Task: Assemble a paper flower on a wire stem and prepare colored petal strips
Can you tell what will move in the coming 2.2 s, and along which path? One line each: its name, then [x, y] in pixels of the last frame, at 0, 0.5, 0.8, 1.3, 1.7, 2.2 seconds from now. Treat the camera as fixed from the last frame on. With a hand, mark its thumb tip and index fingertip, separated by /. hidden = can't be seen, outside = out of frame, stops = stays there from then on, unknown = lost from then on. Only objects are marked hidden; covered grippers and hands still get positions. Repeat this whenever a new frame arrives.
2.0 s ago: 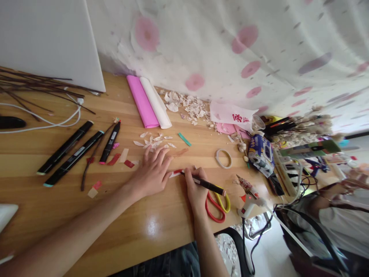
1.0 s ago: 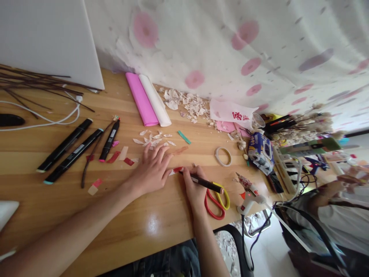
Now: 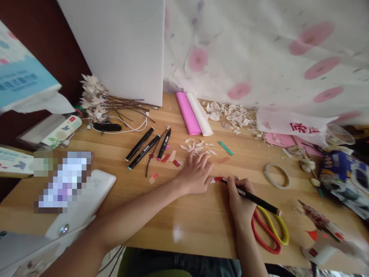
black marker with peach end: [253, 198] [251, 196] [252, 197] [261, 212] [300, 237] [291, 232]
left hand: [211, 178]/[212, 165] [211, 178]/[212, 166] [211, 177]/[213, 166] [207, 164]/[208, 167] [67, 183]/[56, 176] [83, 192]/[44, 198]
right hand: [228, 176]/[233, 189] [227, 176]/[232, 188] [228, 176]/[233, 187] [239, 182]/[239, 194] [279, 199]/[268, 212] [269, 195]/[260, 205]

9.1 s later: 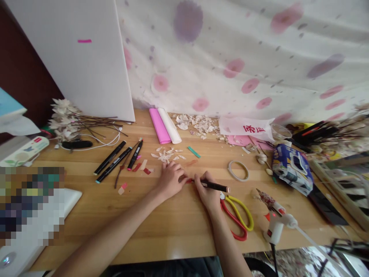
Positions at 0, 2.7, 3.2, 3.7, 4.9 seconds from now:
left hand: [188, 177]/[186, 179] [4, 202]/[15, 199] outside/[22, 191] outside outside

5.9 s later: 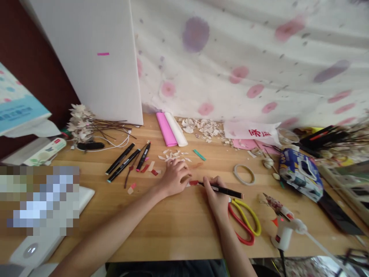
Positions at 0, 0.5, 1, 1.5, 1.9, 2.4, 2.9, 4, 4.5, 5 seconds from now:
black marker with peach end: [221, 190] [220, 190] [219, 190] [220, 191] [221, 191] [220, 191] [219, 190] [213, 184] stops
left hand: [191, 178]/[192, 178] [193, 182]/[196, 184] [193, 182]/[196, 185] [193, 182]/[195, 185] [193, 182]/[196, 184] [193, 182]/[196, 184] [193, 182]/[196, 184] [188, 201]/[189, 186] [188, 198]/[189, 185] [187, 198]/[188, 185]
right hand: [205, 176]/[210, 187] [203, 178]/[208, 188] [202, 177]/[208, 188] [202, 177]/[208, 188] [203, 178]/[208, 189] [202, 178]/[208, 189] [203, 178]/[209, 188] [197, 176]/[202, 186] stops

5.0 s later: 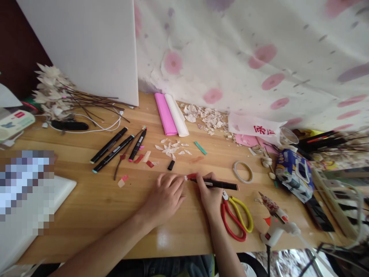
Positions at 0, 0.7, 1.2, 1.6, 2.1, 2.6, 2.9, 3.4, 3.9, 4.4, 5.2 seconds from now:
black marker with peach end: [216, 183] [219, 184] [219, 182] [224, 184] [215, 184] [212, 185] [213, 184] [212, 184] [209, 184] [213, 185] [215, 187]
right hand: [197, 173]/[201, 183] [200, 171]/[203, 184] [200, 170]/[203, 178] [205, 169]/[207, 178] [194, 170]/[197, 181] [192, 171]/[194, 181] [192, 170]/[194, 180] [191, 170]/[194, 181] [190, 171]/[193, 182] [191, 171]/[195, 183] [193, 172]/[195, 184]

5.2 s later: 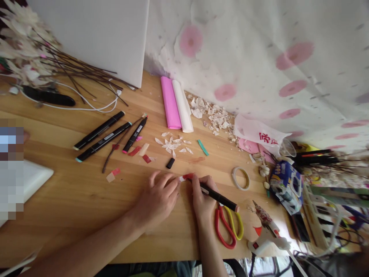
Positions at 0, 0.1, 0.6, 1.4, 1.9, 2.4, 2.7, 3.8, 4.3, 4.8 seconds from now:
black marker with peach end: [215, 195] [214, 193] [214, 194] [213, 191] [212, 191] [209, 187] [210, 188] [210, 190] stops

